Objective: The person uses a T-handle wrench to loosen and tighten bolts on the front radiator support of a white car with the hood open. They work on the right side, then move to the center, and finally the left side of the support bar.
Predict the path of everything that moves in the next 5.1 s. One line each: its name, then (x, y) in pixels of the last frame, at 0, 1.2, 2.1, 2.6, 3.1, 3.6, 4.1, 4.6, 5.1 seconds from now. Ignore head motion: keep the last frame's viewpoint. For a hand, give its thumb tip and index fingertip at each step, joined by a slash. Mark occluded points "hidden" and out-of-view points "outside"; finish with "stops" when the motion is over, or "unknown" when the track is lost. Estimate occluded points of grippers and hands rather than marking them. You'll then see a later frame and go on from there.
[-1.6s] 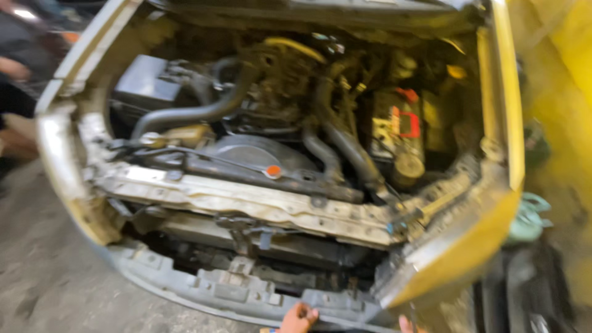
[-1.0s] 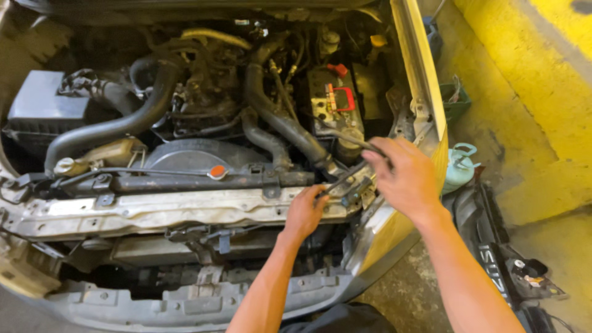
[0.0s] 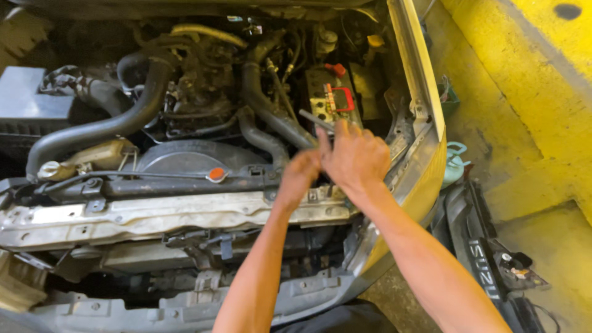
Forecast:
metal T-handle socket wrench: (331, 137) (351, 145) (343, 144) (343, 145) (341, 145) (347, 143) (340, 145) (355, 138) (402, 134)
left hand: (315, 161)/(319, 155) (342, 119)/(336, 111) (343, 167)/(335, 162) (348, 172)/(341, 159) (347, 172)/(336, 165) (354, 168)/(346, 160) (348, 170)/(334, 165) (338, 195)/(333, 185) (328, 194)/(328, 187)
right hand: (321, 131)/(341, 134) (355, 110)/(326, 135) (343, 145)/(340, 133) (343, 148)/(346, 133) (346, 145)/(343, 133) (358, 140)/(355, 132) (346, 144)/(340, 131) (370, 134)/(357, 124) (434, 108)/(425, 101)

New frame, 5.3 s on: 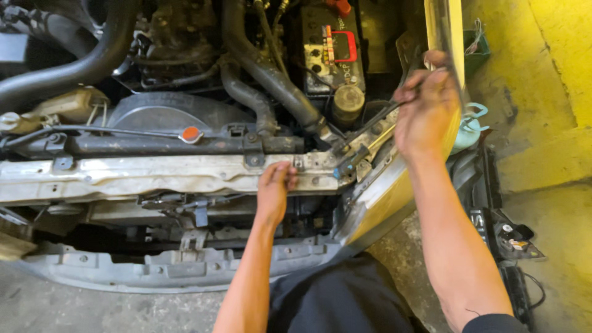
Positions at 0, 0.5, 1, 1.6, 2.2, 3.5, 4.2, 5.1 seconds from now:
metal T-handle socket wrench: (407, 94) (365, 101) (358, 91) (350, 104) (348, 87) (355, 103) (354, 99) (361, 95)
left hand: (283, 167)/(289, 163) (315, 156)/(310, 142) (356, 132)/(345, 129) (351, 139)/(349, 135) (350, 125)/(340, 120) (353, 127)/(345, 124) (358, 121)/(348, 121) (360, 121)/(349, 124)
right hand: (441, 70)/(430, 58) (400, 79)/(358, 83) (354, 86)/(363, 66) (319, 89)/(340, 89) (349, 106)/(357, 95) (375, 76)/(354, 92) (368, 102)/(358, 99) (376, 91)/(365, 92)

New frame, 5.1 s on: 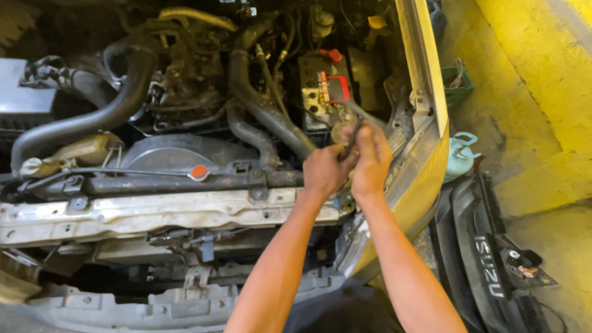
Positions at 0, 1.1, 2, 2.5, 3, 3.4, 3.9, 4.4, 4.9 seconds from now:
metal T-handle socket wrench: (354, 132) (348, 136) (353, 139) (361, 142) (357, 142) (366, 131) (361, 146) (357, 141) (420, 123)
left hand: (355, 155)/(346, 158) (347, 165)/(345, 155) (346, 163)/(343, 150) (355, 166)/(351, 156) (359, 164)/(348, 161) (355, 163)/(350, 154) (365, 164)/(350, 165) (341, 189)/(336, 174) (336, 191)/(333, 185)
right hand: (367, 129)/(357, 130) (354, 135)/(344, 125) (356, 123)/(348, 118) (385, 113)/(356, 125) (380, 134)/(361, 141) (384, 125)/(366, 127) (371, 111)/(354, 125) (358, 138)/(352, 132) (430, 111)/(423, 106)

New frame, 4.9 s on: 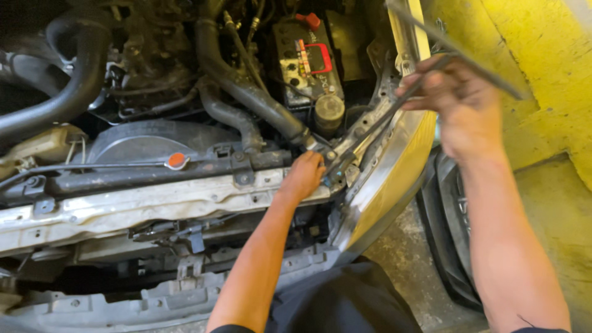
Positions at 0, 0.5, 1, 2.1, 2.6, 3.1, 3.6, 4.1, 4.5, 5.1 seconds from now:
metal T-handle socket wrench: (413, 90) (426, 102) (402, 94) (347, 114) (351, 120) (374, 108) (393, 118) (393, 110) (358, 102) (305, 112)
left hand: (325, 169)/(322, 162) (328, 165)/(321, 162) (324, 167)/(320, 163) (346, 148)/(343, 134) (326, 173)/(323, 159) (320, 166)/(315, 155) (316, 163)/(311, 160) (311, 160)/(318, 158) (290, 160)/(300, 166) (247, 243)/(257, 242)
right hand: (424, 75)/(416, 70) (436, 93)/(434, 86) (402, 95)/(398, 87) (354, 110)/(342, 100) (367, 106)/(356, 100) (388, 95)/(382, 87) (427, 93)/(416, 93) (439, 82)/(423, 82) (388, 73)/(373, 72) (318, 73)/(308, 87)

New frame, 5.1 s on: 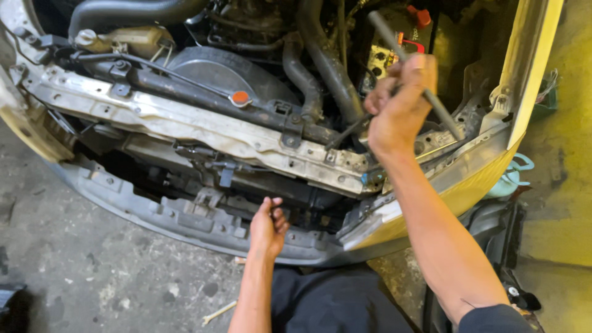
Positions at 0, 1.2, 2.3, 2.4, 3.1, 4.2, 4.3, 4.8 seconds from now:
metal T-handle socket wrench: (388, 97) (31, 98) outside outside outside outside outside outside
left hand: (268, 199)/(278, 202) (59, 330)/outside outside outside outside outside outside outside
right hand: (423, 62)/(403, 74) (0, 45)/(28, 54) outside outside outside outside outside outside

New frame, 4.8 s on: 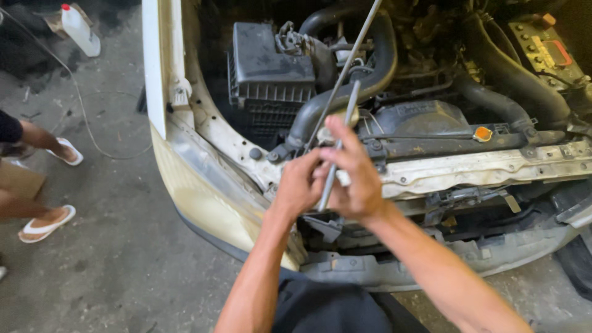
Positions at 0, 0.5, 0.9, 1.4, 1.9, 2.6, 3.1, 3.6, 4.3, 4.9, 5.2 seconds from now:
metal T-handle socket wrench: (335, 153) (323, 138) (314, 144) (310, 147) (337, 150) (314, 147) (316, 144) (304, 144) (314, 151) (316, 148) (309, 143)
left hand: (327, 166)/(326, 158) (318, 157)/(313, 155) (321, 156)/(315, 149) (310, 167)/(310, 153) (325, 168)/(323, 151) (314, 167)/(311, 158) (316, 168)/(314, 156) (309, 156)/(306, 149) (314, 165)/(315, 159) (318, 165)/(320, 156) (319, 164)/(317, 156)
right hand: (311, 168)/(322, 146) (323, 89)/(289, 107) (344, 107)/(316, 125) (305, 150)/(303, 132) (354, 111)/(330, 142) (316, 184)/(320, 149) (332, 142)/(310, 137) (306, 160)/(308, 126) (342, 127)/(308, 136) (347, 122)/(325, 127) (352, 140)/(332, 134)

